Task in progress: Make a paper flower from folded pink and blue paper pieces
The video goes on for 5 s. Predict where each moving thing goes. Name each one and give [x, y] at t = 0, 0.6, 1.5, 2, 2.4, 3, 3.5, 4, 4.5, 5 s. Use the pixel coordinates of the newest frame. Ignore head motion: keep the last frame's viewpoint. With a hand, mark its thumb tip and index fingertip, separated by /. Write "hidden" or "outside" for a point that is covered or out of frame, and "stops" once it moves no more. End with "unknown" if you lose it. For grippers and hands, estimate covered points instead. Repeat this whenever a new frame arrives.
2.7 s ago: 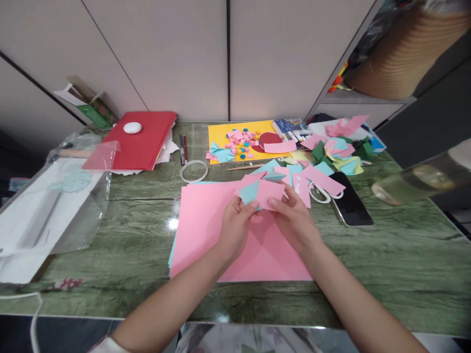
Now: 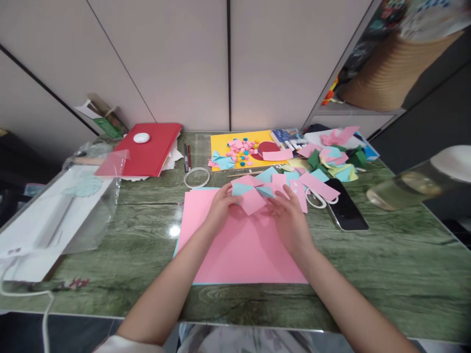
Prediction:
thin white tape roll: [197, 177] [198, 177] [255, 195] [247, 195] [243, 196] [209, 179] [201, 180] stops
left hand: [243, 197]/[243, 183] [196, 186]/[197, 187] [259, 208]/[257, 211] [258, 209]/[259, 208] [257, 210]/[258, 208] [218, 190]/[224, 184] [257, 224]/[252, 235] [263, 223]/[262, 231] [256, 203]/[254, 198] [257, 205]/[257, 198]
right hand: [278, 196]/[285, 185] [281, 199]/[286, 186] [270, 214]/[269, 192] [274, 207]/[269, 195] [267, 209]/[265, 207] [283, 193]/[282, 181] [272, 196]/[282, 174] [274, 194]/[292, 169] [273, 206]/[291, 178] [264, 209]/[287, 183]

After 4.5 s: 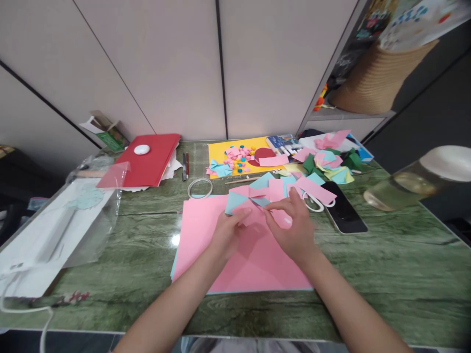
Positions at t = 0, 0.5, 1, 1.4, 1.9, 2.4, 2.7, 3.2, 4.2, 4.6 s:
pink and blue folded paper flower: [247, 202] [251, 204] [257, 207] [252, 205] [249, 204] [240, 206] [234, 205] [235, 205] [234, 198] [235, 197]
left hand: [252, 209]/[250, 205] [252, 211]/[253, 204] [255, 215]/[255, 209] [252, 212]/[251, 204] [248, 211]/[245, 206] [245, 208]/[240, 200] [246, 211]/[236, 204] [249, 212]/[239, 206] [240, 206]/[232, 213] [241, 207]/[233, 214]
right hand: [268, 212]/[282, 184] [259, 215]/[282, 188] [262, 214]/[276, 192] [261, 212]/[276, 194] [260, 212]/[278, 193] [266, 213]/[299, 187] [259, 222]/[281, 200] [256, 224]/[272, 201] [244, 237]/[244, 207] [247, 238]/[243, 204]

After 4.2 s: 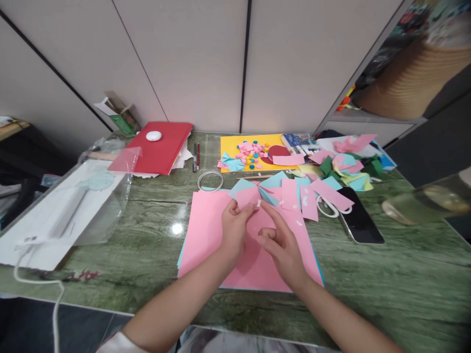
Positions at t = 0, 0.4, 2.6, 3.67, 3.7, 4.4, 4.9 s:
pink and blue folded paper flower: [253, 194] [255, 194] [251, 197] [287, 210] [288, 211] [274, 208] [279, 211]
left hand: [256, 203]/[246, 209] [258, 204]/[248, 211] [247, 197]/[240, 201] [269, 223]/[260, 212] [267, 222]/[259, 210] [268, 211]/[255, 194] [269, 214]/[261, 199]
right hand: [259, 236]/[260, 205] [262, 237]/[258, 201] [260, 224]/[257, 216] [285, 206]/[286, 199] [286, 205]/[287, 199] [276, 209]/[273, 208] [278, 210]/[276, 207]

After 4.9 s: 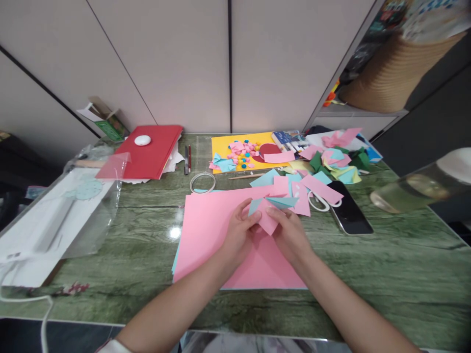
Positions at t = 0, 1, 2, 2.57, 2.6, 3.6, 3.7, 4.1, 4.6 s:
pink and blue folded paper flower: [269, 209] [267, 207] [266, 203] [264, 203] [264, 204] [266, 198] stops
left hand: [260, 212]/[252, 198] [258, 211]/[250, 196] [257, 211]/[261, 206] [253, 203]/[245, 193] [252, 203]/[244, 192] [258, 215]/[264, 204] [257, 215]/[265, 207] [255, 215]/[264, 208] [254, 210]/[257, 207]
right hand: [268, 208]/[266, 206] [267, 208]/[263, 205] [267, 213]/[265, 215] [270, 209]/[270, 214] [271, 209]/[271, 215] [267, 211]/[272, 216] [266, 212]/[270, 217] stops

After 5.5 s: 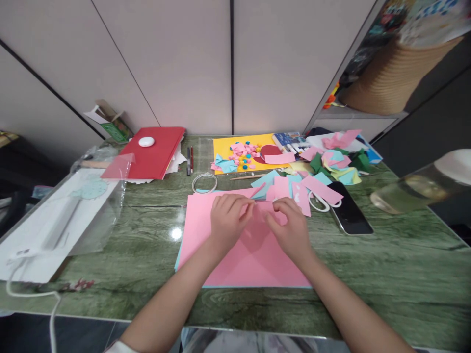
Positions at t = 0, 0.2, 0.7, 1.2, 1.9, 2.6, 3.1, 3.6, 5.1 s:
pink and blue folded paper flower: [262, 201] [264, 201] [251, 215] [273, 193] [259, 202] [253, 204] [249, 203] stops
left hand: [251, 205]/[252, 204] [231, 191]/[234, 190] [251, 190]/[249, 175] [264, 209]/[271, 212] [260, 209]/[261, 205] [258, 209]/[252, 203] [251, 207]/[248, 203] [251, 209]/[248, 206] [255, 209]/[248, 206]
right hand: [266, 212]/[272, 217] [269, 210]/[275, 216] [256, 231]/[264, 236] [280, 199]/[279, 201] [271, 209]/[272, 218] [279, 210]/[278, 209] [263, 219]/[262, 219] [265, 218]/[263, 217] [265, 217]/[264, 216]

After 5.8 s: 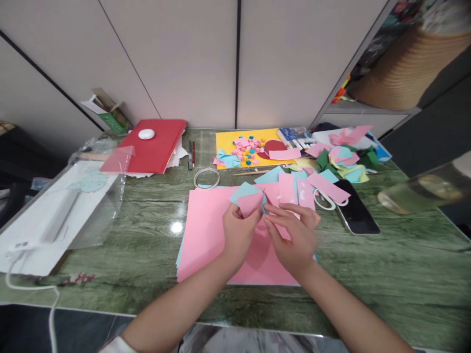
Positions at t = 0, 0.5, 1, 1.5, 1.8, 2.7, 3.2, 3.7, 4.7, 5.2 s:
pink and blue folded paper flower: [253, 199] [252, 197] [255, 198] [254, 200] [255, 200] [257, 199] [263, 199] stops
left hand: [261, 208]/[255, 200] [259, 209]/[251, 204] [262, 205]/[254, 201] [263, 206]/[254, 199] [264, 208]/[255, 195] [261, 204]/[258, 204] [271, 212]/[268, 208] [263, 201]/[266, 197] stops
right hand: [267, 219]/[266, 219] [266, 221]/[264, 222] [273, 211]/[275, 207] [273, 215]/[273, 213] [270, 218]/[269, 219] [268, 208]/[274, 200] [270, 207]/[269, 201] [277, 204]/[274, 201] [274, 209]/[273, 211] [273, 208]/[274, 205]

